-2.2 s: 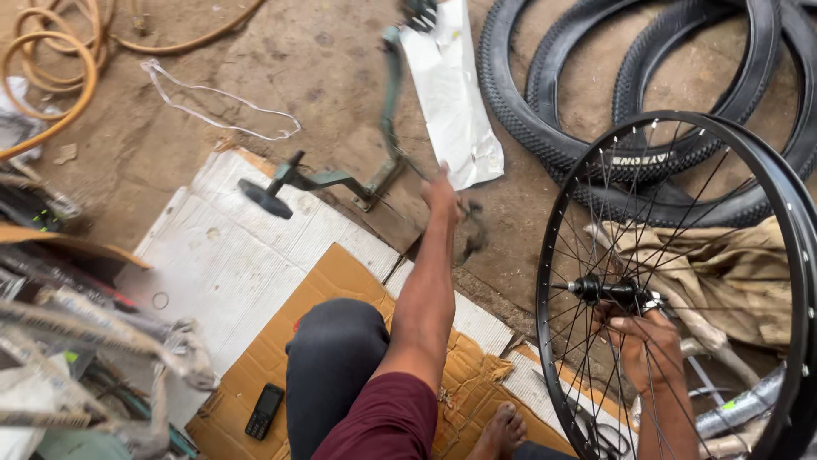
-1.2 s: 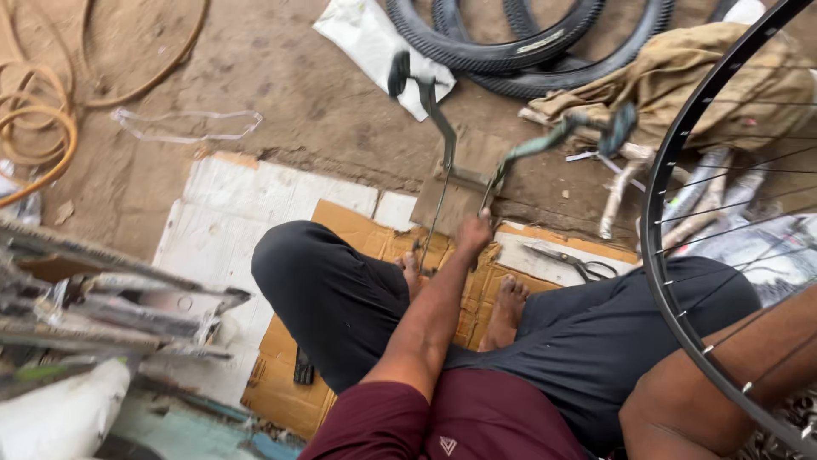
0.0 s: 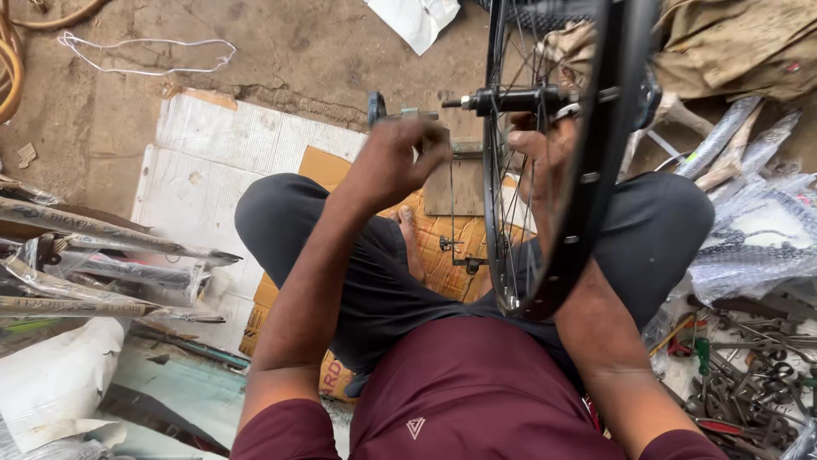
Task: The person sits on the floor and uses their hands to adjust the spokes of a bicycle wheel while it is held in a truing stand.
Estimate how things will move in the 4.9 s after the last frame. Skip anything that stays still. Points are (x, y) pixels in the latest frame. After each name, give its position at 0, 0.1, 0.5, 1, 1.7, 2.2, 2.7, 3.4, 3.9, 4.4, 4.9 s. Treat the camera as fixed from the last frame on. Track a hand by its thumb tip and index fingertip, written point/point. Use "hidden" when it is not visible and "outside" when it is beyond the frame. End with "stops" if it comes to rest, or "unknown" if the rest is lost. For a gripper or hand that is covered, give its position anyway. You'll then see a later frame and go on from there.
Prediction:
black spoked bicycle wheel: (562, 115) (539, 121) (536, 137) (538, 110) (547, 109) (517, 137) (504, 130) (531, 109) (528, 108) (518, 101) (545, 108)
green truing stand with wooden base: (465, 151) (465, 151) (468, 146) (465, 154) (461, 154) (469, 151) (470, 147) (446, 158) (445, 156) (445, 135) (451, 131)
left hand: (443, 152)/(435, 138) (441, 131)/(438, 98) (440, 126)/(443, 114) (441, 116)/(445, 117) (446, 110)/(448, 106) (327, 88)/(369, 108) (287, 97)/(342, 92) (348, 106)/(368, 85) (378, 73)/(402, 79) (401, 29)/(413, 38) (386, 62)/(394, 48)
right hand: (522, 136)/(533, 111) (515, 139)/(526, 114) (505, 147)/(516, 122) (518, 137)/(519, 114) (520, 137)/(518, 118) (506, 150)/(501, 137) (496, 129)/(500, 144) (513, 134)/(511, 116) (523, 127)/(522, 111) (514, 124)/(518, 103) (514, 131)/(525, 116)

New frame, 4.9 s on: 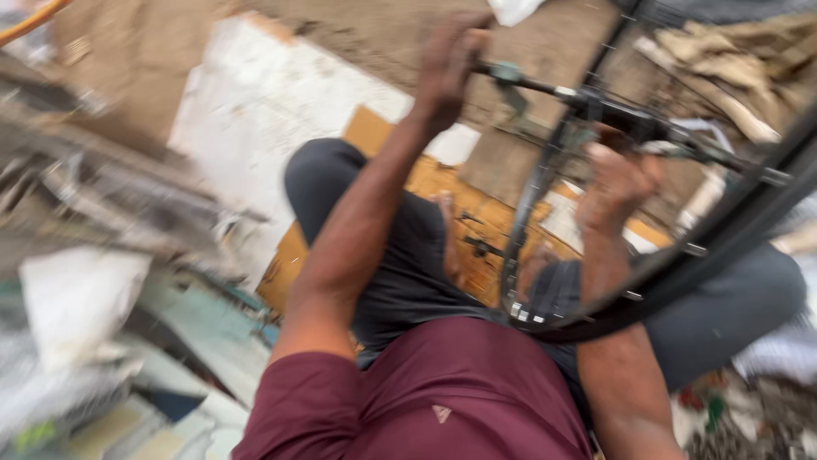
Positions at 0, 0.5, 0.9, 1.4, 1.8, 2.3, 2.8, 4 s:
black spoked bicycle wheel: (645, 134) (640, 147) (642, 148) (636, 154) (650, 153) (660, 156) (728, 136) (728, 136)
green truing stand with wooden base: (526, 134) (540, 132) (549, 133) (534, 134) (536, 132) (555, 133) (534, 131) (538, 126)
round silver spoke wrench: (656, 147) (645, 150) (636, 153) hidden hidden hidden (709, 206) (718, 192)
left hand: (474, 39)/(486, 22) (466, 18)/(476, 33) (459, 54)/(474, 16) (439, 19)/(454, 56) (444, 17)/(464, 62) (416, 31)/(450, 33) (485, 32)/(476, 32) (495, 22)/(478, 29)
right hand: (599, 150)/(617, 136) (560, 154)/(566, 160) (590, 153)/(584, 171) (581, 152)/(577, 167) (579, 135)/(575, 148) (582, 139)/(579, 150) (660, 186)/(663, 193) (707, 156)/(717, 168)

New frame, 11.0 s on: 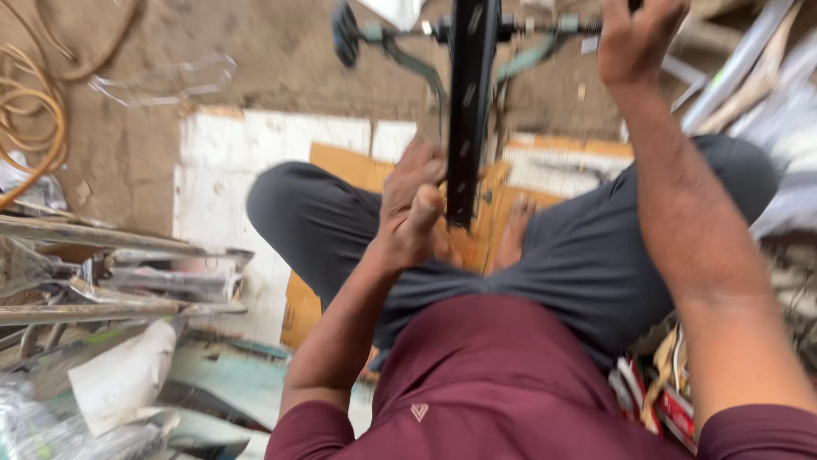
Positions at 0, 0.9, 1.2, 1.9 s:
black spoked bicycle wheel: (470, 51) outside outside outside
green truing stand with wooden base: (470, 109) (480, 34) (488, 37) (474, 55)
left hand: (432, 191)/(474, 175) outside outside outside

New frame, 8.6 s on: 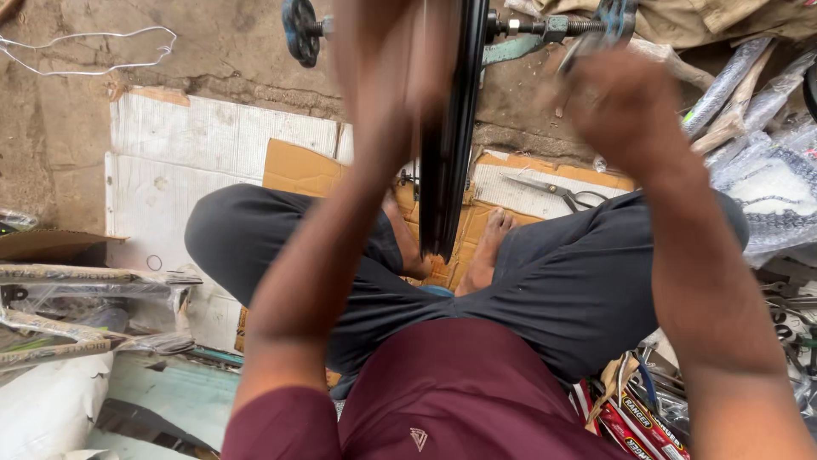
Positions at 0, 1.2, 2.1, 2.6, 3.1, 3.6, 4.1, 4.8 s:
black spoked bicycle wheel: hidden (354, 91) (467, 86) stops
green truing stand with wooden base: (440, 109) (437, 88) (447, 86) (451, 80) (454, 83) (453, 89) (470, 86) (472, 88)
round silver spoke wrench: (577, 54) hidden hidden hidden hidden (686, 64) (588, 182) (540, 179)
right hand: (572, 96)/(570, 106) (591, 5)/(577, 16) unknown

